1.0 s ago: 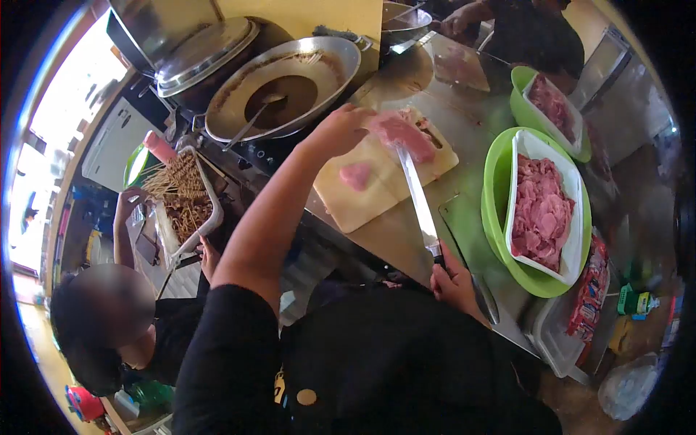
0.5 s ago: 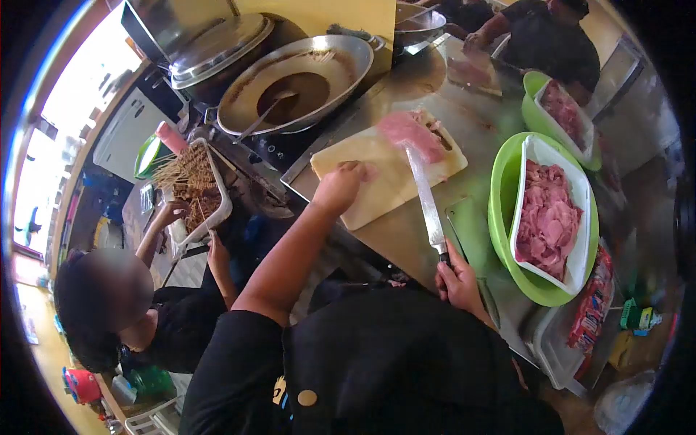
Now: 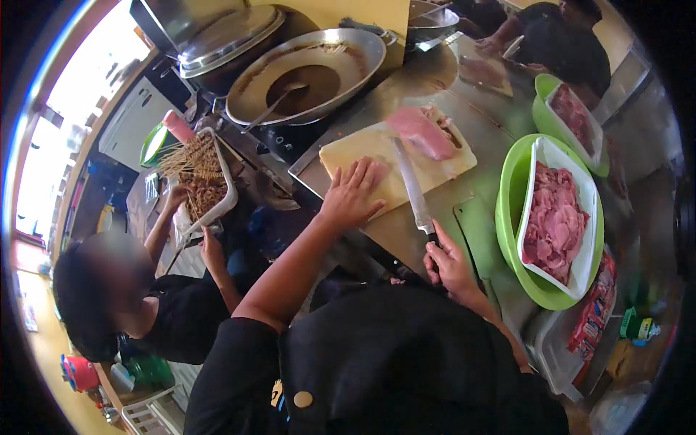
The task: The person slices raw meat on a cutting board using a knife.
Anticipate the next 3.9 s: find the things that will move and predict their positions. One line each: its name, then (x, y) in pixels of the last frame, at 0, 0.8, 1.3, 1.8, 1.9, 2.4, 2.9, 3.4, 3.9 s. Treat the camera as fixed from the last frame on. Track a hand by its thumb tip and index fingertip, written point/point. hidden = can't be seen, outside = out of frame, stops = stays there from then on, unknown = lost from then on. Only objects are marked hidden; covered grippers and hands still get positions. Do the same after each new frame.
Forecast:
long knife with black handle: (416, 198) (451, 209) (460, 238) (480, 256) (478, 255) (473, 247) (468, 240) (463, 246) (476, 258)
left hand: (381, 205)/(377, 165) (378, 165)/(371, 161) (432, 101)/(430, 103) (427, 109)/(437, 105) (424, 110)/(434, 106) (423, 108)/(423, 102) (419, 97)/(430, 93) (438, 116)/(446, 120) (428, 104)/(436, 104)
right hand: (428, 247)/(430, 220) (453, 266)/(463, 236) (459, 300)/(473, 270) (465, 314)/(487, 287) (464, 312)/(486, 287) (459, 304)/(477, 280) (457, 299)/(475, 274) (456, 304)/(472, 277) (462, 315)/(481, 290)

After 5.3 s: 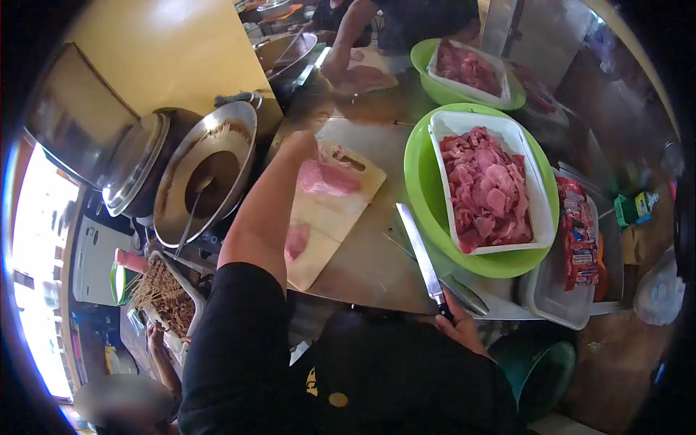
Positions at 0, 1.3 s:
left hand: (311, 149)/(311, 146) (359, 140)/(370, 92)

